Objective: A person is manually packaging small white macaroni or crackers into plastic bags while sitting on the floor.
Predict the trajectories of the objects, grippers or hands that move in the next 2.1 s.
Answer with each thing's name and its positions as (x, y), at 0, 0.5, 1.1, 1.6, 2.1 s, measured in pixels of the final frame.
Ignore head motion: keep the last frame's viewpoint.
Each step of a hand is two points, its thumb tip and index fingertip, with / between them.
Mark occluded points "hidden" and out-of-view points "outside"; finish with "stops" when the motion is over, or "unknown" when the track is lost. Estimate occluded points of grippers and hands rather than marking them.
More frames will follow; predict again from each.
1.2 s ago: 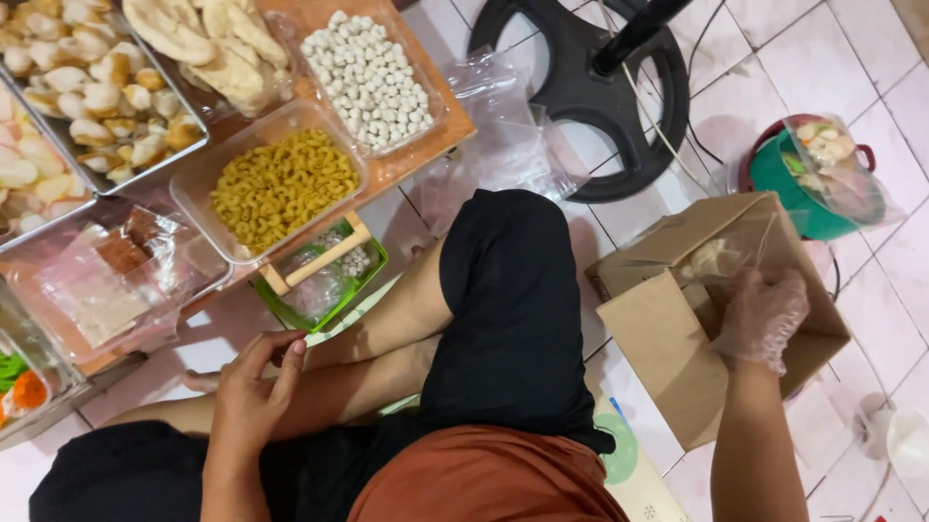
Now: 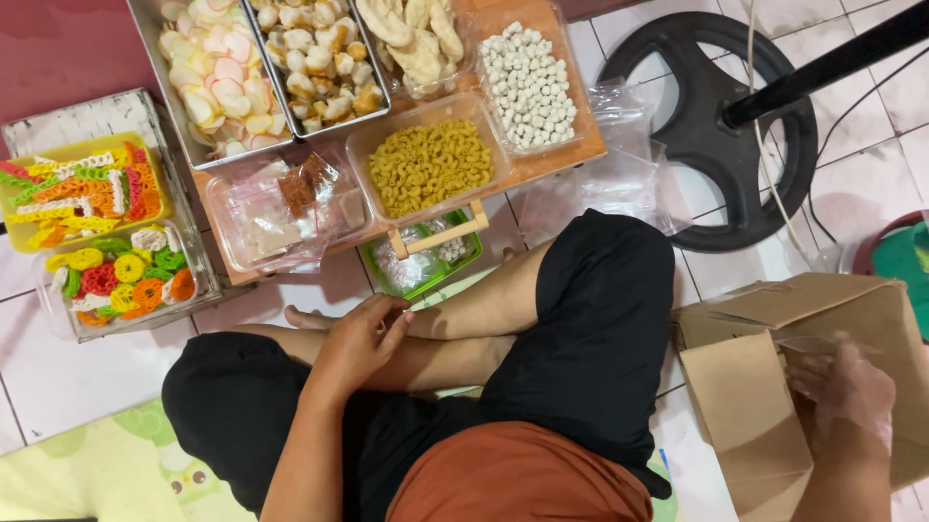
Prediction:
clear plastic bag filled with snacks: (810, 365) (806, 361) (823, 352) (826, 393) hidden
right hand: (837, 337)/(816, 354) (815, 354)/(833, 365) (887, 308)/(857, 338) (921, 305)/(909, 320) (655, 181)/(685, 171)

